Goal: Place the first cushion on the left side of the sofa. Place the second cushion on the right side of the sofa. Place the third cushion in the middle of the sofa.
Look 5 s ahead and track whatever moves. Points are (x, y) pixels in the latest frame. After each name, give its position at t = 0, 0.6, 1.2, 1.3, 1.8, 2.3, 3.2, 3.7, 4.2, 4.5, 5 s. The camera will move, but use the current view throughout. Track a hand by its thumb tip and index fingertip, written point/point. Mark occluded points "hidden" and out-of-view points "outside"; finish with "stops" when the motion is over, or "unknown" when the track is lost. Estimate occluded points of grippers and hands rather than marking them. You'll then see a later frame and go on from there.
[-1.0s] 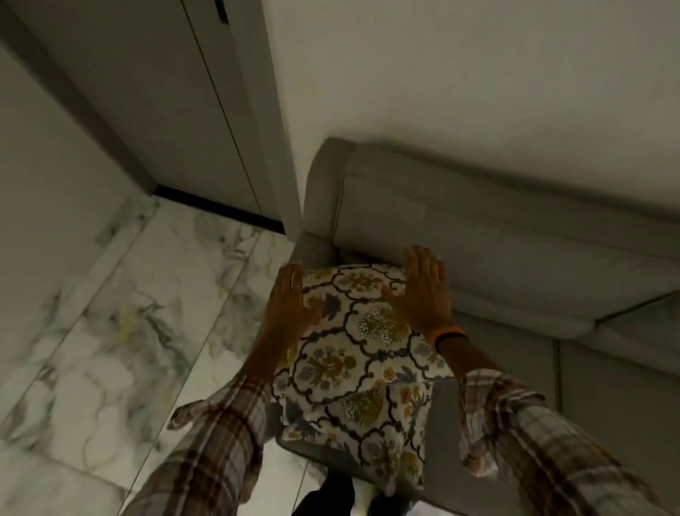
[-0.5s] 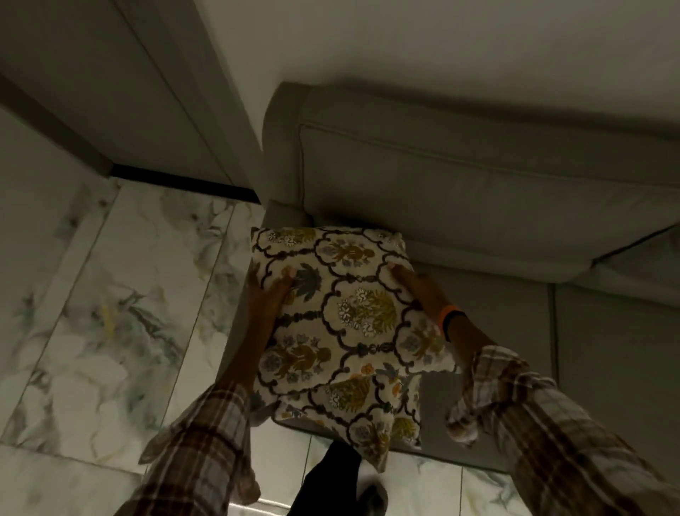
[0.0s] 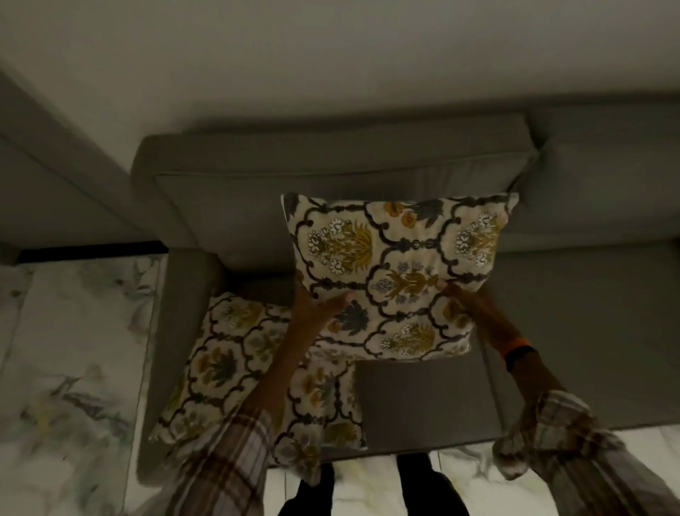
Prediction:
floral patterned cushion: (395, 273) (484, 255) stops
floral patterned cushion: (244, 372) (244, 372) (244, 372) (244, 372) (274, 380) (378, 341) (624, 261) (631, 252) (647, 261) stops
left hand: (358, 294)/(312, 263) (460, 284)/(433, 253) (414, 313)/(387, 283) (378, 315)/(355, 291) (237, 329)/(196, 330) (348, 314)/(322, 313) (676, 284)/(628, 254) (670, 269)/(618, 258) (614, 315)/(592, 282) (511, 332)/(486, 304) (300, 358)/(275, 334)
right hand: (436, 279)/(446, 259) (516, 276)/(518, 251) (423, 324)/(445, 307) (389, 331)/(409, 317) (297, 354)/(314, 359) (425, 322)/(426, 314) outside outside (625, 309)/(643, 311) (528, 332)/(535, 321) (332, 354)/(361, 335)

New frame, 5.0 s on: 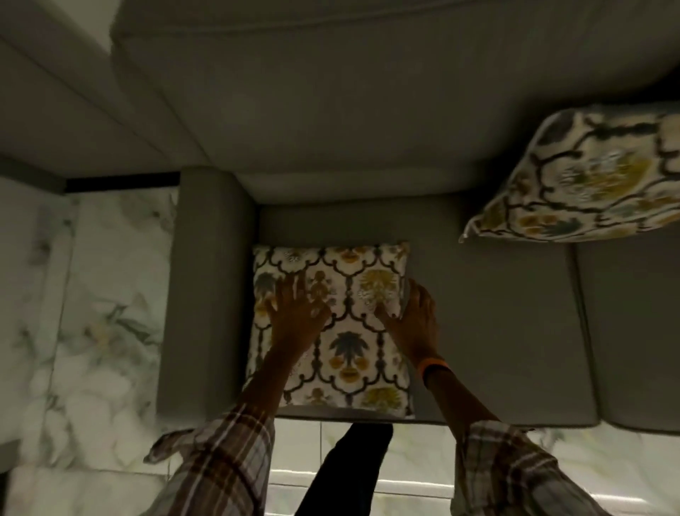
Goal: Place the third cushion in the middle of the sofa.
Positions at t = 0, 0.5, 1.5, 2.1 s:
floral patterned cushion: (331, 328) (326, 264) (299, 200) (322, 202)
left hand: (331, 306)/(301, 274) (281, 281)/(248, 263) (274, 225)/(232, 213) (504, 257)/(461, 218)
right hand: (372, 304)/(412, 282) (355, 287)/(386, 248) (331, 211)/(369, 188) (596, 234)/(633, 233)

